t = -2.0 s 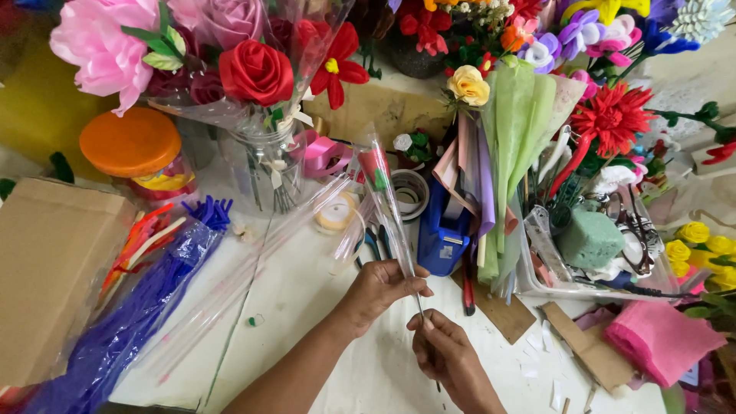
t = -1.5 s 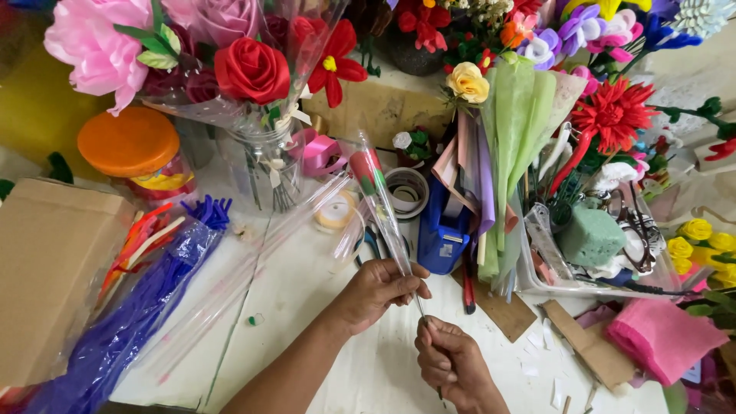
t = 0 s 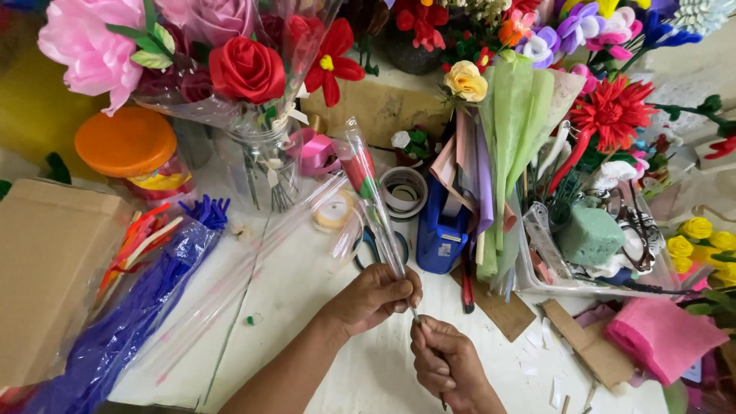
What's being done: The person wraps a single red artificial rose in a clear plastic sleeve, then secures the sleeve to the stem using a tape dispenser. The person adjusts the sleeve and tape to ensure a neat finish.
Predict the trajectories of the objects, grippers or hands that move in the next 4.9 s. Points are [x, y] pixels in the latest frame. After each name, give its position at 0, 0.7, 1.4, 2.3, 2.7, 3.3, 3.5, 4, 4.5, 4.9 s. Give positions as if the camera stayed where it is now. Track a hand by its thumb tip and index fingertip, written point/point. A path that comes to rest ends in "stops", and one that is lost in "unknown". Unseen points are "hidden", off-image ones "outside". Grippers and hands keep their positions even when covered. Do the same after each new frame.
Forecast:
red artificial rose in clear plastic sleeve: [376, 212] [381, 214] [386, 222] [372, 228] [362, 238] [365, 238] [363, 237] [361, 238] stops
left hand: [411, 286]/[417, 294] [426, 284]/[429, 288] [424, 285]/[429, 285] [426, 283]/[424, 283] [419, 284]/[418, 279] [418, 276]/[426, 281] [418, 277]/[425, 282] [417, 277]/[426, 275] [417, 275]/[426, 280] [415, 273]/[423, 280]
right hand: [418, 330]/[423, 344] [416, 309]/[415, 315] [428, 307]/[421, 319] [437, 320]/[427, 294] [444, 311]/[426, 288] [430, 305]/[435, 303] [432, 297]/[434, 298] [424, 289]/[425, 293] [431, 287]/[427, 292] [425, 306]/[416, 285]

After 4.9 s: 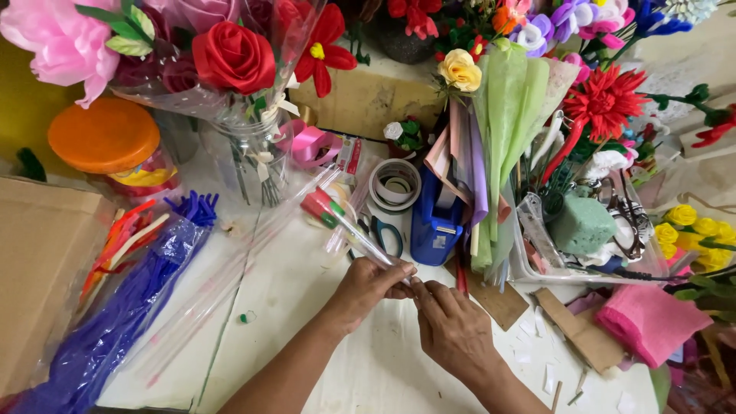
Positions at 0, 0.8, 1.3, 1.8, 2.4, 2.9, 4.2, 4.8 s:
red artificial rose in clear plastic sleeve: [352, 231] [362, 233] [374, 230] [377, 231] [377, 232] [370, 229] [354, 224] [345, 249]
piece of clear tape: hidden hidden hidden [448, 215] [447, 239] [440, 241] [450, 273] [461, 285]
left hand: [411, 266]/[419, 273] [417, 286]/[418, 265] [425, 279]/[428, 250] [427, 281]/[432, 251] [426, 282]/[431, 250] [415, 283]/[423, 259] [409, 269]/[407, 263] [418, 277]/[416, 272]
right hand: [422, 299]/[413, 279] [453, 223]/[462, 219] [448, 220]/[454, 224] [457, 213]/[454, 221] [450, 244]/[442, 256] [441, 241]/[437, 257] [447, 277]/[443, 301] [459, 284]/[469, 311]

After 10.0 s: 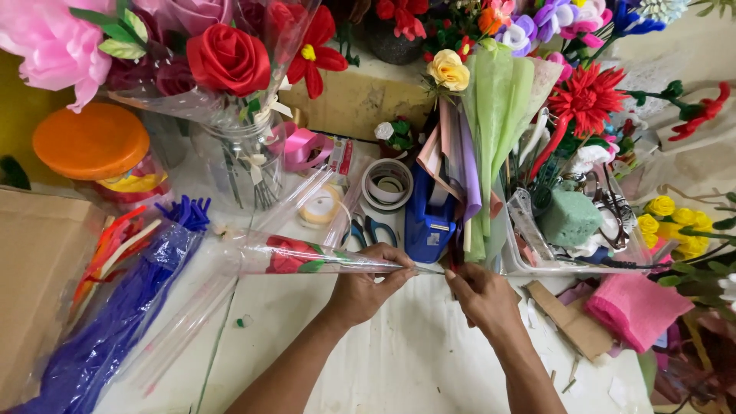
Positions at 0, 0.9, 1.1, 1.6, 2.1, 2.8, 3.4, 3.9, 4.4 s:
red artificial rose in clear plastic sleeve: [333, 260] [332, 260] [333, 261] [334, 252] [332, 246] [335, 235] [332, 231] [331, 237] [327, 235]
left hand: [410, 274]/[406, 265] [416, 281]/[414, 274] [418, 290]/[414, 285] [417, 288]/[416, 282] [412, 282]/[411, 274] [410, 272]/[408, 263] [408, 270]/[403, 264] [406, 281]/[402, 269] [404, 264]/[396, 260]
right hand: [443, 275]/[450, 293] [444, 280]/[446, 290] [448, 291]/[456, 304] [450, 297]/[450, 311] [444, 300]/[456, 303] [439, 292]/[450, 297] [461, 272]/[431, 307] [442, 290]/[430, 307] [450, 284]/[447, 283]

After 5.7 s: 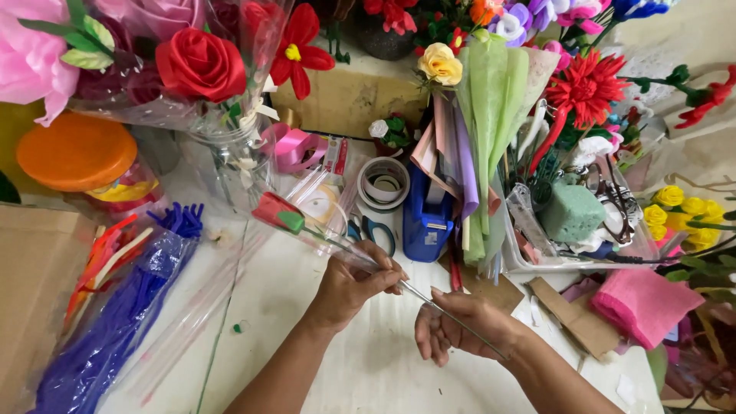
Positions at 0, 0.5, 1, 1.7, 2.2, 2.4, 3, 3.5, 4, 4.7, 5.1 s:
red artificial rose in clear plastic sleeve: [321, 236] [315, 238] [318, 232] [326, 231] [331, 235] [334, 235] [337, 230] [362, 239] stops
piece of clear tape: hidden hidden hidden hidden hidden hidden hidden hidden [441, 204] [442, 227] [432, 237]
left hand: [398, 274]/[391, 269] [398, 269]/[387, 264] [394, 262]/[386, 256] [400, 267]/[395, 261] [406, 273]/[403, 270] [401, 271]/[406, 270] [396, 271]/[403, 271] [417, 278]/[423, 255] [419, 275]/[421, 243] stops
right hand: [431, 289]/[420, 344] [433, 286]/[440, 299] [445, 305]/[431, 287] [432, 294]/[434, 299] [439, 297]/[445, 297] [445, 298]/[448, 298] [451, 264]/[446, 254] [436, 213]/[446, 229] [444, 208]/[438, 216] [442, 230]/[434, 244] [432, 239]/[430, 249]

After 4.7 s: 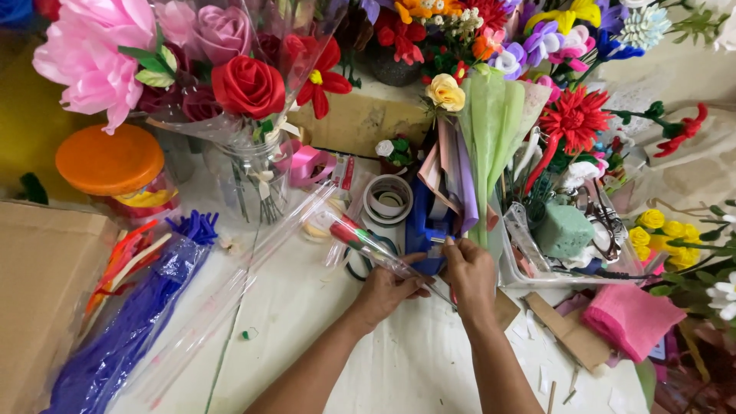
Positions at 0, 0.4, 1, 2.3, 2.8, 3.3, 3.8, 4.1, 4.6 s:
red artificial rose in clear plastic sleeve: [373, 250] [373, 245] [351, 235] [349, 233] [345, 232] [340, 256] [341, 264] [345, 270] [349, 277]
piece of clear tape: [446, 238] [437, 247] [435, 247] [435, 249] [447, 257] [438, 262] [448, 258] [437, 261] [425, 265]
left hand: [426, 280]/[426, 253] [423, 281]/[426, 252] [402, 271]/[407, 252] [401, 271]/[405, 255] [399, 268]/[402, 253] [406, 270]/[411, 261] [404, 270]/[408, 261] [407, 274]/[413, 269] [406, 273]/[413, 272]
right hand: [447, 241]/[439, 255] [437, 249]/[434, 259] [438, 248]/[441, 260] [437, 250]/[440, 261] [444, 257]/[445, 268] [438, 261]/[434, 280] [448, 256]/[442, 274] [438, 260]/[439, 279] [425, 265]/[428, 284]

